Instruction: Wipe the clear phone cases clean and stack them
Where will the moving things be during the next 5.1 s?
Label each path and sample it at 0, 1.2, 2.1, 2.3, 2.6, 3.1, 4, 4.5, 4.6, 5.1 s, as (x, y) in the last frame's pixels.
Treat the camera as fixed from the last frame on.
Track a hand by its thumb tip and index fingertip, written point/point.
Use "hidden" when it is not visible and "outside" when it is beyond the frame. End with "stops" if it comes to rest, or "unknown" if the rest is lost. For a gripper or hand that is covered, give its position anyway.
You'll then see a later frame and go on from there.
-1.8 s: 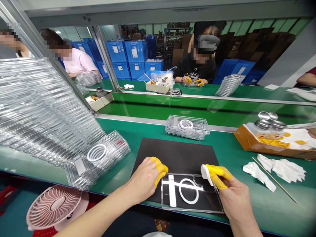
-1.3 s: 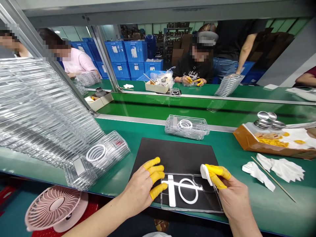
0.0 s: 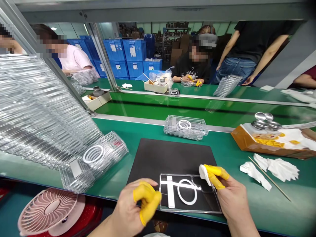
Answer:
clear phone case with white ring: (189, 193) (188, 230) (186, 230) (185, 227) outside outside (185, 234) (189, 230) (188, 229) (189, 233)
white wiping cloth: (204, 174) (214, 173) outside (217, 226) (184, 210) (231, 231) (185, 208) outside outside (207, 225)
left hand: (157, 200)/(158, 203) outside/(157, 199) outside/(157, 196) outside/(158, 200) outside/(155, 205) outside/(152, 196) outside/(162, 204) outside/(163, 207) outside/(162, 205) outside/(160, 203)
right hand: (205, 176)/(206, 169) (222, 169)/(220, 167) outside outside (198, 223)/(189, 223) (240, 236)/(237, 231) (199, 213)/(189, 211) outside outside (219, 231)/(214, 229)

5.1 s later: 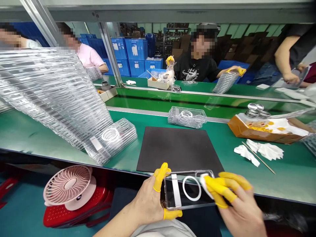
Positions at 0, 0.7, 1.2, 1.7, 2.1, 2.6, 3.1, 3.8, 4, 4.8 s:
clear phone case with white ring: (192, 189) (192, 189) (192, 189) (192, 190) (192, 188) (191, 208) (183, 195) (186, 192) (186, 191) (192, 198)
white wiping cloth: (205, 184) (209, 181) (202, 171) (211, 197) (206, 199) (227, 169) (185, 176) (209, 188) (184, 201) (225, 191)
left hand: (177, 214)/(168, 168) (179, 213)/(171, 168) (174, 212)/(168, 164) (175, 209)/(167, 162) (175, 208)/(169, 162) (166, 228)/(159, 176) (167, 208)/(159, 168) (168, 205)/(161, 165) (169, 206)/(160, 163) (171, 224)/(166, 171)
right hand: (215, 188)/(211, 185) (214, 183)/(209, 173) (205, 171)/(203, 166) (219, 205)/(209, 200) (216, 206)/(206, 203) (228, 169)/(225, 164) (197, 179)/(189, 181) (218, 193)/(210, 186) (198, 206)/(187, 204) (235, 197)/(232, 193)

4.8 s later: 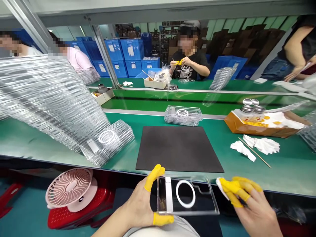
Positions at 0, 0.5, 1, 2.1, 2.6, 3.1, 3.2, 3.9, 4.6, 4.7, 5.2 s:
clear phone case with white ring: (187, 195) (184, 213) (177, 201) hidden (177, 170) (179, 181) (177, 183) (173, 184) (172, 183) stops
white wiping cloth: (221, 187) (198, 143) (191, 140) (209, 135) (250, 106) (243, 105) (227, 123) (163, 189) (180, 180) (168, 192) (181, 171)
left hand: (168, 220)/(161, 169) outside/(151, 178) (156, 223)/(141, 170) unknown
right hand: (231, 192)/(227, 189) (200, 142)/(198, 141) (193, 137)/(192, 137) (213, 134)/(208, 138) (250, 101)/(255, 101) (250, 105)/(252, 107) (234, 123)/(232, 120) (175, 187)/(168, 193) (184, 179)/(176, 183) (181, 186)/(175, 193) (184, 175)/(179, 177)

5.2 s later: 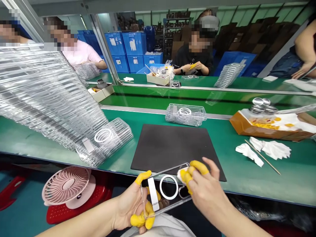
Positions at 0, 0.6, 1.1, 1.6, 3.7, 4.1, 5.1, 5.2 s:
clear phone case with white ring: (169, 188) (183, 199) (179, 196) (180, 195) (103, 134) stops
white wiping cloth: (181, 175) (244, 177) (174, 203) (210, 196) hidden (204, 152) (213, 145) (214, 146)
clear phone case with white ring: (186, 111) (186, 111) (186, 111) (186, 111) (186, 111) (186, 111) (186, 111) (181, 166)
left hand: (146, 169)/(160, 202) (162, 224)/(159, 176) (161, 217)/(158, 170) (159, 206)/(159, 167) (92, 153)/(70, 135) (129, 152)/(137, 144) unknown
right hand: (184, 180)/(178, 182) (253, 183)/(254, 172) (188, 204)/(176, 204) (224, 207)/(216, 203) unknown

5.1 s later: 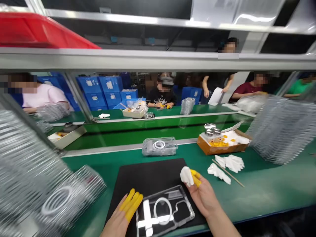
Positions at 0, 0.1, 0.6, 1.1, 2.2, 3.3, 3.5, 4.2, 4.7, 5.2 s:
white wiping cloth: (187, 176) (188, 177) (143, 205) (139, 233) (152, 213) (149, 212) (178, 194) (176, 203) (176, 204) (175, 208)
right hand: (192, 175)/(188, 171) (191, 182)/(189, 175) (152, 202)/(144, 209) (147, 229)/outside (163, 208)/(156, 215) (163, 206)/(156, 210) (181, 197)/(179, 201) (183, 206)/(180, 203) (183, 207)/(179, 203) (180, 207)/(177, 207)

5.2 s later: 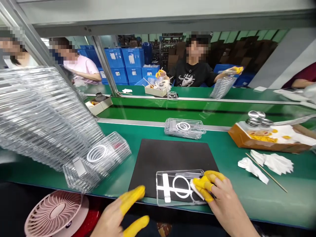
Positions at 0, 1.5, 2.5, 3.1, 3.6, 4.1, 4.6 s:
white wiping cloth: (196, 188) (235, 146) (159, 206) (185, 219) (188, 205) (193, 213) (219, 217)
clear phone case with white ring: (182, 187) (181, 169) (193, 215) (190, 215) (189, 212) (189, 214) (191, 214)
left hand: (143, 220)/(144, 192) (166, 185)/(163, 148) outside/(164, 192) outside/(166, 194) outside/(157, 182) outside/(159, 182) outside/(168, 194)
right hand: (202, 189)/(197, 187) (243, 146)/(238, 142) (172, 209)/(158, 211) (194, 218)/(184, 213) (197, 217)/(185, 210) (205, 214)/(197, 210) (236, 226)/(227, 225)

